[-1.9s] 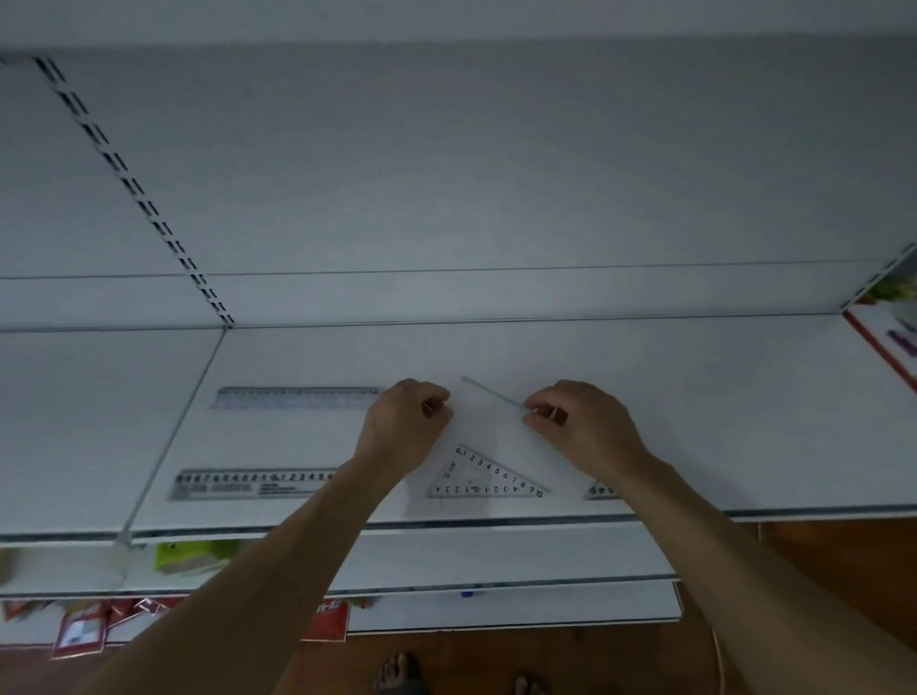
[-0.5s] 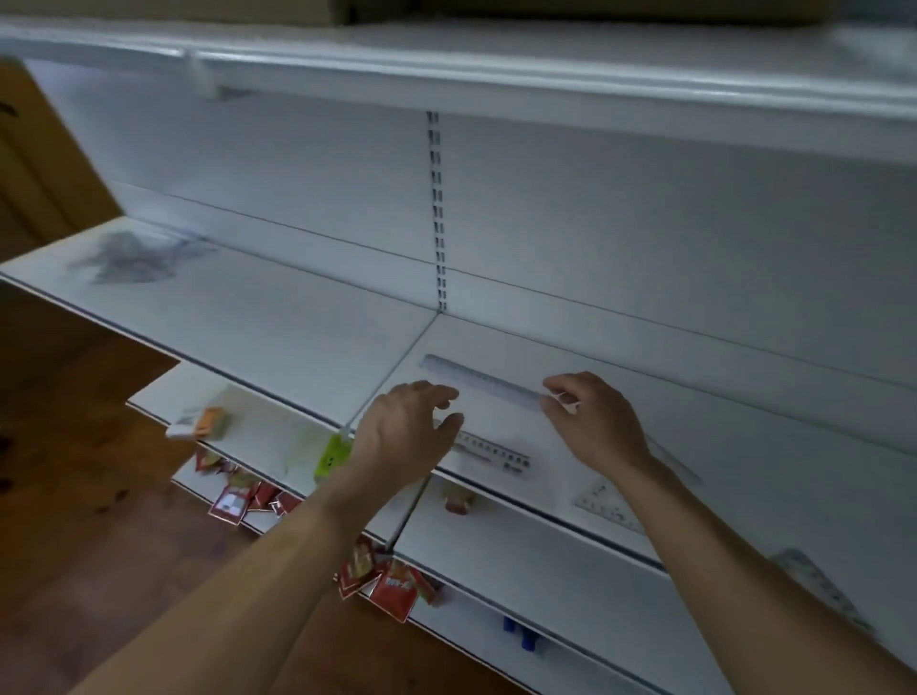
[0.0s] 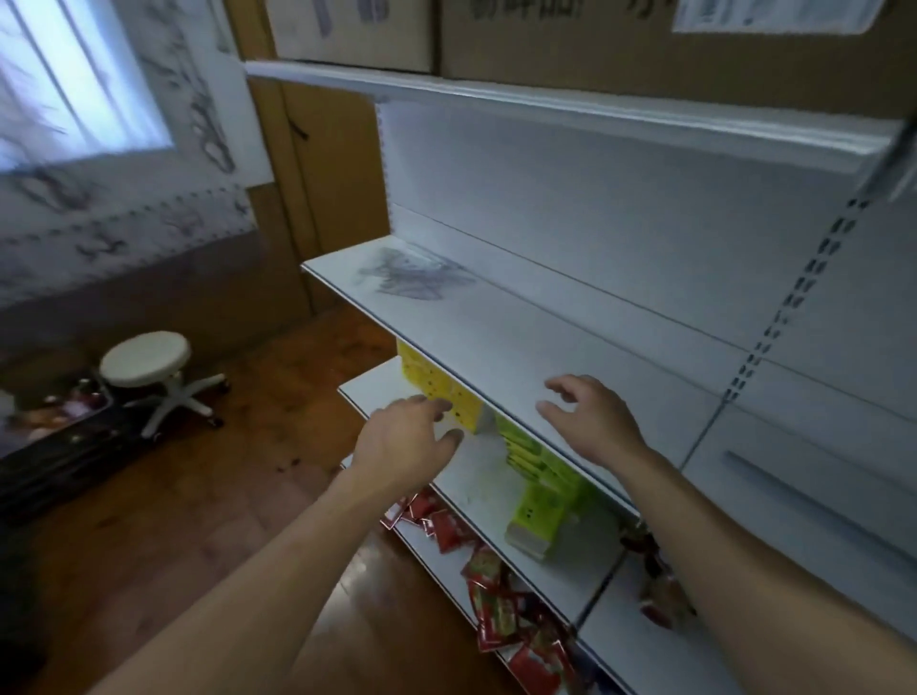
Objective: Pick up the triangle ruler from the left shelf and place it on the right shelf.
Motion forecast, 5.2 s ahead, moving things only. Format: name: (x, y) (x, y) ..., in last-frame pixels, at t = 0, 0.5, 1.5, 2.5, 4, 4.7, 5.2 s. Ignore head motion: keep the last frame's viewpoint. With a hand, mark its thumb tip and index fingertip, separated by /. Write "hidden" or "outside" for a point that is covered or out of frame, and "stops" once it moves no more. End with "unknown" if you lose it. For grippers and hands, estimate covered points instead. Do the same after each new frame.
clear isosceles triangle ruler: hidden hidden (415, 271) (394, 234) (551, 401) outside outside
left hand: (461, 421)/(453, 395) (355, 340)/(350, 326) (389, 260)/(396, 257) (391, 242)/(392, 249) (536, 392)/(539, 397) outside outside
right hand: (539, 401)/(544, 382) (407, 320)/(415, 307) (419, 284)/(428, 269) (405, 232)/(405, 228) (574, 417)/(573, 413) outside outside

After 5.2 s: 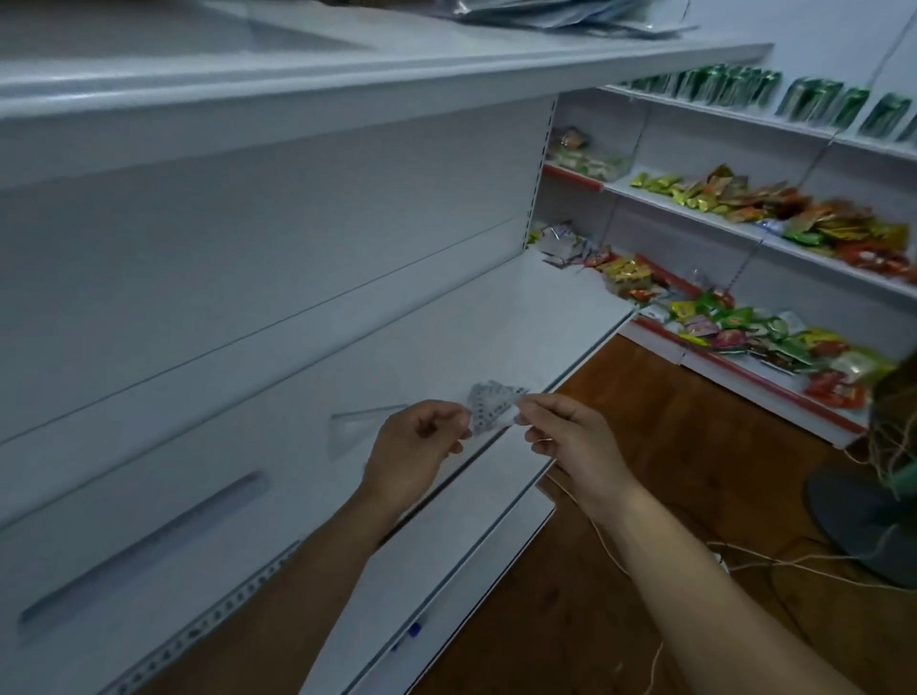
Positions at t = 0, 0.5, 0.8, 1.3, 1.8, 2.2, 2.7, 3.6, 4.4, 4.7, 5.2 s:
clear isosceles triangle ruler: (491, 407) (471, 335) (465, 343) (454, 355) (458, 354) (453, 364) stops
left hand: (463, 417)/(472, 415) (453, 343)/(452, 343) (449, 351)/(445, 352) (441, 363)/(433, 366) (439, 352)/(430, 360) (409, 376)/(404, 384) outside unknown
right hand: (523, 406)/(515, 402) (492, 326)/(488, 325) (481, 338)/(483, 339) (471, 351)/(475, 349) (472, 345)/(476, 344) (428, 342)/(425, 346) (147, 579)/(133, 568) unknown

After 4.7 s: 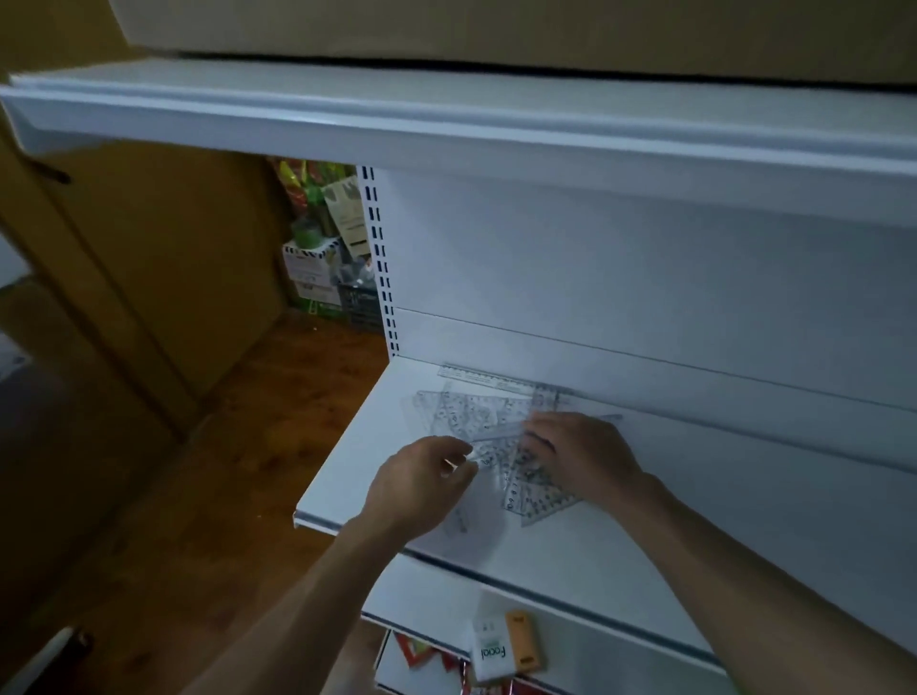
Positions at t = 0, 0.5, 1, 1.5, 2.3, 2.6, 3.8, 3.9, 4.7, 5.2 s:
clear triangle ruler with dark edge: (523, 434) (544, 423) (539, 449) (508, 408) (590, 451) (819, 557) outside outside outside outside
left hand: (478, 454)/(474, 439) (481, 413)/(490, 418) (510, 425)/(524, 418) (498, 425)/(481, 417) (552, 462)/(554, 458) (748, 551)/(756, 552) outside outside outside outside
right hand: (523, 432)/(526, 433) (561, 403)/(535, 406) (546, 419)/(527, 427) (536, 434)/(526, 441) (639, 481)/(632, 499) (890, 610)/(875, 629) unknown

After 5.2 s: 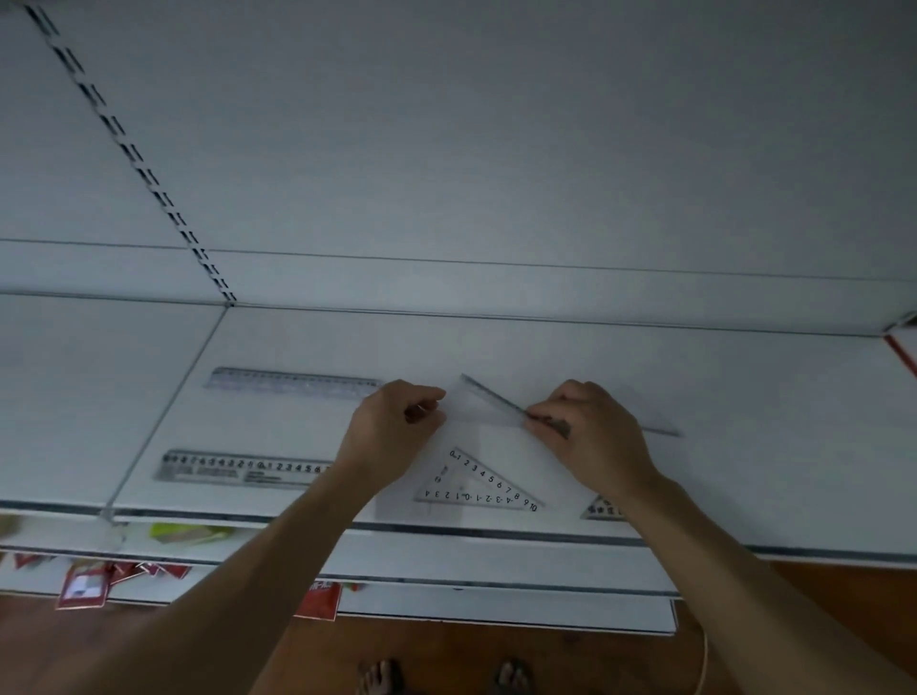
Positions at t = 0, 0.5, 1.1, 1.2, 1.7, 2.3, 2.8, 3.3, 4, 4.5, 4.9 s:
left hand: (437, 409)/(442, 389) (437, 411)/(442, 394) (423, 413)/(419, 392) (391, 420)/(386, 398) outside outside outside outside outside outside outside
right hand: (525, 425)/(530, 420) (530, 423)/(533, 416) (512, 392)/(508, 383) (473, 384)/(470, 373) (32, 451)/(53, 422) outside outside outside outside outside outside

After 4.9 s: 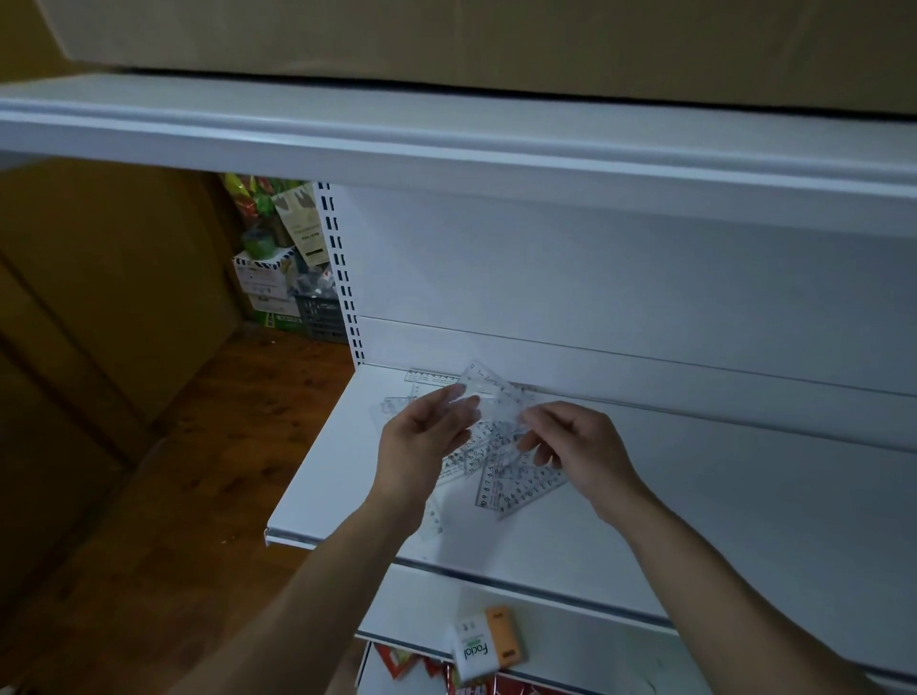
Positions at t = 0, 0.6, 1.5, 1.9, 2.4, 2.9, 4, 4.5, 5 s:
clear triangle ruler with black numbers: (490, 397) (570, 452) outside outside outside outside outside outside outside
left hand: (469, 405)/(464, 385) (543, 457)/(546, 454) outside outside outside outside outside outside outside
right hand: (526, 413)/(515, 423) (616, 474)/(610, 480) outside outside outside outside outside outside outside

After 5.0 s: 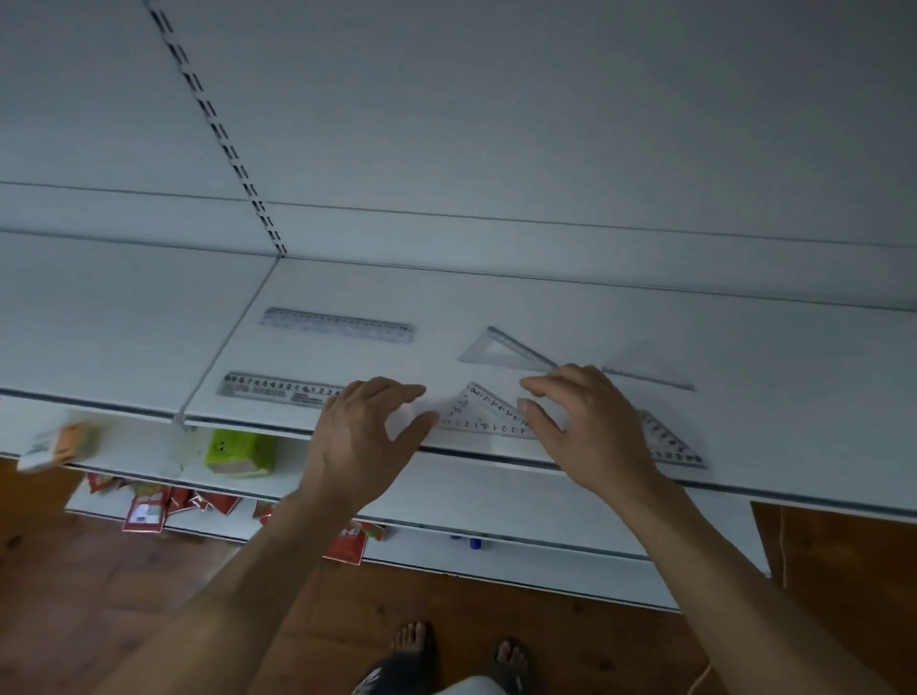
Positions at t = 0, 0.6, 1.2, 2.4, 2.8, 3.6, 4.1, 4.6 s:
left hand: (436, 411)/(421, 393) (58, 489)/(64, 441) outside outside outside outside outside outside
right hand: (524, 402)/(526, 385) (152, 395)/(154, 370) outside outside outside outside outside outside

